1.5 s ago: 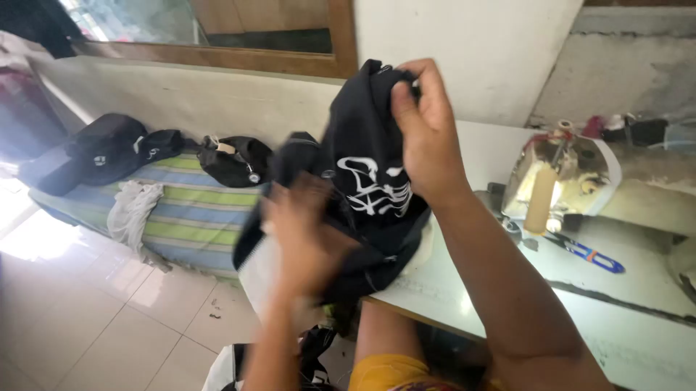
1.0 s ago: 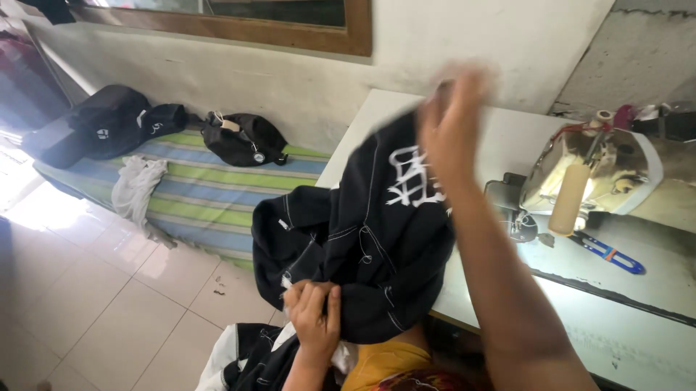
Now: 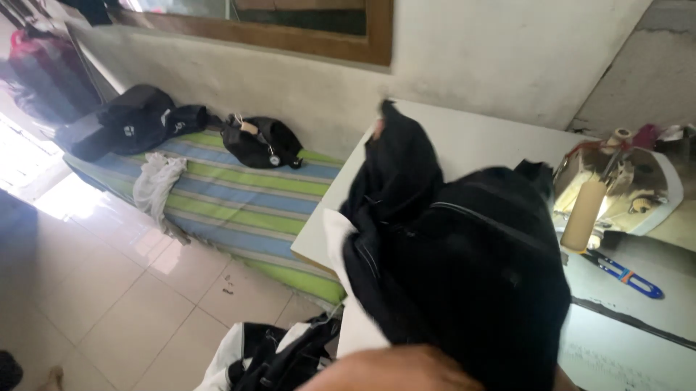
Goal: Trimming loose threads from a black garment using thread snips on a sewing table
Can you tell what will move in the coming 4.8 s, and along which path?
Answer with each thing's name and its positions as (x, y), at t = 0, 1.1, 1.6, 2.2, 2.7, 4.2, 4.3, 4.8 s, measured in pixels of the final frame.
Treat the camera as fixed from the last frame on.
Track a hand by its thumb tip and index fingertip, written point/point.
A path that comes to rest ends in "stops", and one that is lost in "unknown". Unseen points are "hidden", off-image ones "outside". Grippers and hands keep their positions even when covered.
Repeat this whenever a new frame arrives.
black garment with white stitching and print: (457, 255) (415, 238) (375, 194) (446, 233) (446, 235) (424, 218) (424, 217) (439, 207)
blue thread snips: (626, 276) (626, 276) (626, 276) (626, 276) (579, 304) (695, 361) stops
left hand: (431, 382)/(440, 367) (296, 130)/(297, 123) (232, 72)/(225, 70) (433, 182)/(437, 175) (450, 233)/(442, 232) (399, 189)/(392, 185) (387, 178)/(382, 179) (426, 163)/(417, 158)
right hand: (346, 265)/(349, 268) (404, 300)/(400, 303) (464, 327)/(444, 301) (634, 296)/(654, 267) (588, 293)/(584, 289) (441, 307)/(436, 270) (458, 314)/(461, 280) (443, 337)/(437, 343)

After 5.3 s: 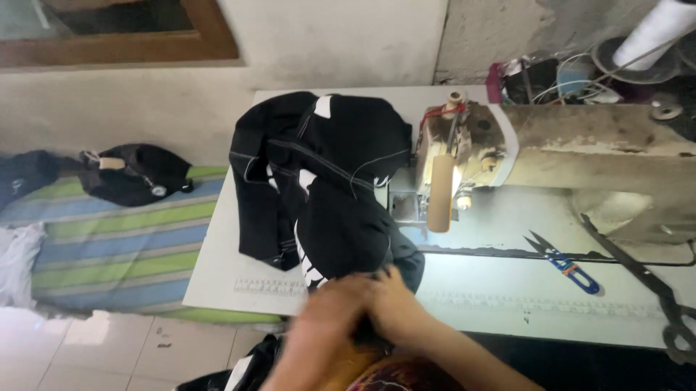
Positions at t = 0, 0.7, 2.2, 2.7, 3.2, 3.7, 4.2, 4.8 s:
black garment with white stitching and print: (324, 190) (315, 222) (307, 211) (297, 210) (292, 210) (294, 214) (303, 192) (306, 169)
left hand: (348, 318)/(372, 288) (213, 323)/(237, 314) (402, 207)/(410, 207) (412, 224)/(401, 201) (411, 217)/(409, 210) (408, 248)/(410, 208) (420, 226)/(416, 190) (423, 214)/(416, 188)
right hand: (369, 304)/(347, 287) (453, 263)/(436, 240) (411, 228)/(428, 223) (415, 281)/(408, 241) (416, 275)/(409, 245) (446, 210)/(450, 216) (449, 211)/(450, 219) (461, 221)/(453, 224)

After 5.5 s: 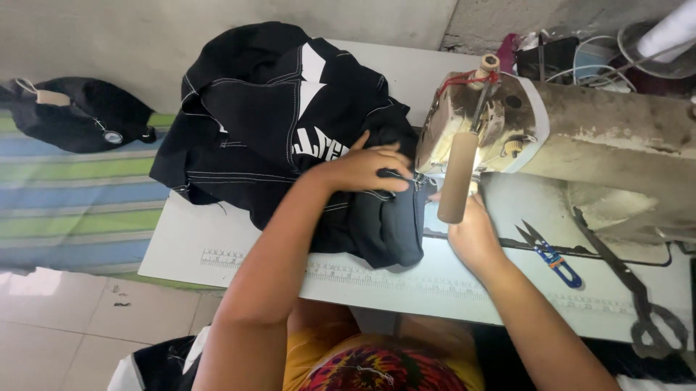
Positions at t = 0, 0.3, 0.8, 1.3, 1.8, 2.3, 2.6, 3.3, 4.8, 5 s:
black garment with white stitching and print: (294, 141) (302, 142) (302, 152) (303, 161) (296, 180) (288, 168) (284, 156) (288, 130) (312, 134) (309, 134)
left hand: (406, 188)/(407, 177) (401, 201)/(400, 201) (327, 219)/(338, 188) (436, 357)/(425, 348) (393, 263)/(409, 246) (387, 246)/(408, 234) (389, 224)/(410, 216) (364, 139)/(371, 125) (375, 213)/(387, 197) (360, 274)/(374, 231)
right hand: (453, 206)/(433, 201) (439, 221)/(407, 222) (444, 218)/(418, 202) (391, 308)/(379, 280) (406, 338)/(404, 332) (403, 313)/(397, 308) (412, 291)/(397, 287) (423, 264)/(412, 263) (409, 249)/(407, 263) (415, 247)/(416, 229)

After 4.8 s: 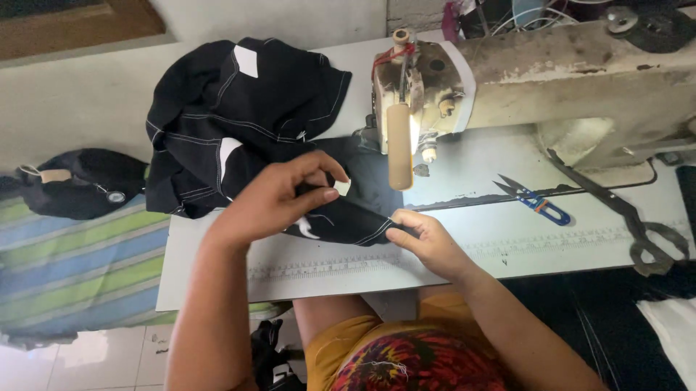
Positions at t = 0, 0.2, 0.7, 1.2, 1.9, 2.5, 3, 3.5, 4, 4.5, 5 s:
black garment with white stitching and print: (266, 141) (265, 143) (263, 185) (259, 190) (252, 181) (249, 159) (256, 189) (257, 184) (260, 185) (262, 195) (257, 199)
left hand: (337, 198)/(345, 182) (331, 255)/(337, 214) (396, 283)/(382, 287) (375, 256)/(392, 232) (370, 227)/(388, 214) (355, 168)/(343, 138) (373, 275)/(381, 257) (312, 193)/(309, 173) (335, 258)/(354, 228) (383, 283)/(377, 293) (391, 263)/(398, 226)
right hand: (386, 228)/(389, 241) (394, 226)/(393, 209) (404, 319)/(387, 321) (395, 327)/(412, 327) (393, 298)/(399, 288) (396, 256)/(401, 257) (409, 257)/(388, 264) (378, 247)/(376, 242) (390, 238)/(388, 222) (397, 324)/(410, 335) (389, 338)/(400, 330)

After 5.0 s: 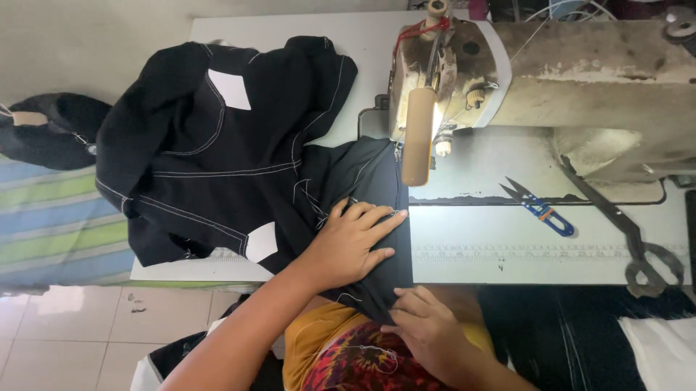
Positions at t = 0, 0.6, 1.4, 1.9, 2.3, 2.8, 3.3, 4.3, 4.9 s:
black garment with white stitching and print: (256, 168) (254, 158) (259, 129) (251, 130) (249, 140) (253, 148) (242, 189) (242, 166) (249, 142)
left hand: (392, 252)/(404, 215) (388, 228)/(401, 195) (386, 182)/(394, 171) (325, 176)/(341, 165) (335, 203)/(337, 193) (351, 272)/(360, 284) (399, 236)/(404, 191) (383, 218)/(397, 192) (351, 196)/(344, 187)
right hand: (380, 328)/(392, 321) (381, 304)/(395, 302) (387, 253)/(395, 254) (387, 238)/(383, 227) (390, 232)/(384, 215) (393, 260)/(383, 253) (379, 333)/(383, 329) (393, 280)/(386, 282) (394, 239)/(390, 238)

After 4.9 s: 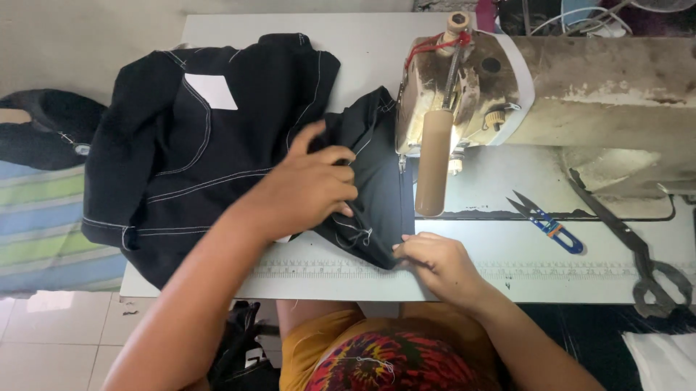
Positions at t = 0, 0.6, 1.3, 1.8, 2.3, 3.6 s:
black garment with white stitching and print: (245, 157) (246, 197) (236, 196) (234, 175) (240, 173) (238, 158)
left hand: (353, 215)/(345, 205) (392, 259)/(402, 227) (383, 249)/(403, 224) (395, 213)/(402, 192) (388, 287)/(381, 291) (384, 200)/(389, 193)
right hand: (397, 258)/(393, 257) (401, 337)/(397, 333) (404, 308)/(393, 308) (419, 271)/(401, 270) (399, 292)/(393, 301) (398, 248)/(393, 241)

